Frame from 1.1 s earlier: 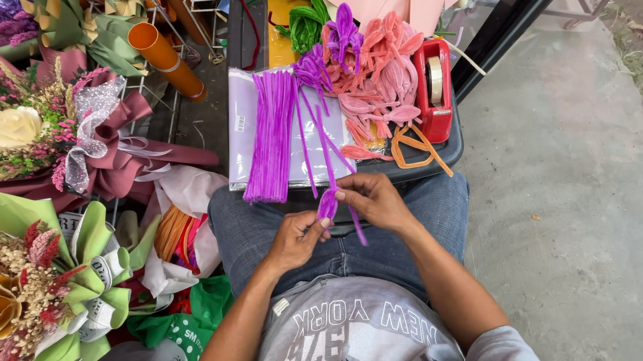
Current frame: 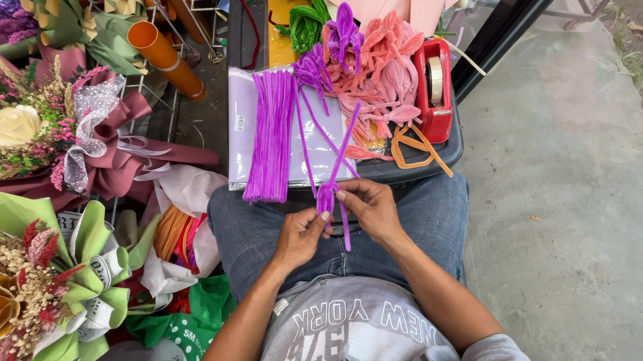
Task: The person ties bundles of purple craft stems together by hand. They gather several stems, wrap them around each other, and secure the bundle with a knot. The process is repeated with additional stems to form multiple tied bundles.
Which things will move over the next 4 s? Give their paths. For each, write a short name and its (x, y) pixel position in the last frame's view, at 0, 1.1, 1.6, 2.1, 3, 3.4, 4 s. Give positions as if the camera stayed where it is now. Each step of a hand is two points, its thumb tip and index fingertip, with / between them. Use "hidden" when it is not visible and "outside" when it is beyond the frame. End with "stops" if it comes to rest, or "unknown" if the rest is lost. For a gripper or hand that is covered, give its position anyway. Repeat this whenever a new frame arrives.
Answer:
purple pipe-cleaner petal bundle: (325, 199) (326, 196) (324, 191) (313, 181) (307, 175) (319, 184) (319, 209)
left hand: (329, 212)/(333, 228) (328, 206)/(333, 222) (329, 203)/(332, 223) (326, 193)/(335, 205) (322, 184)/(329, 184) (331, 199)/(341, 200) (310, 192)/(309, 207)
right hand: (337, 191)/(335, 183) (331, 189)/(327, 187) (330, 188)/(326, 185) (327, 196)/(324, 185) (316, 206)/(318, 192) (332, 204)/(323, 213) (337, 222)/(339, 235)

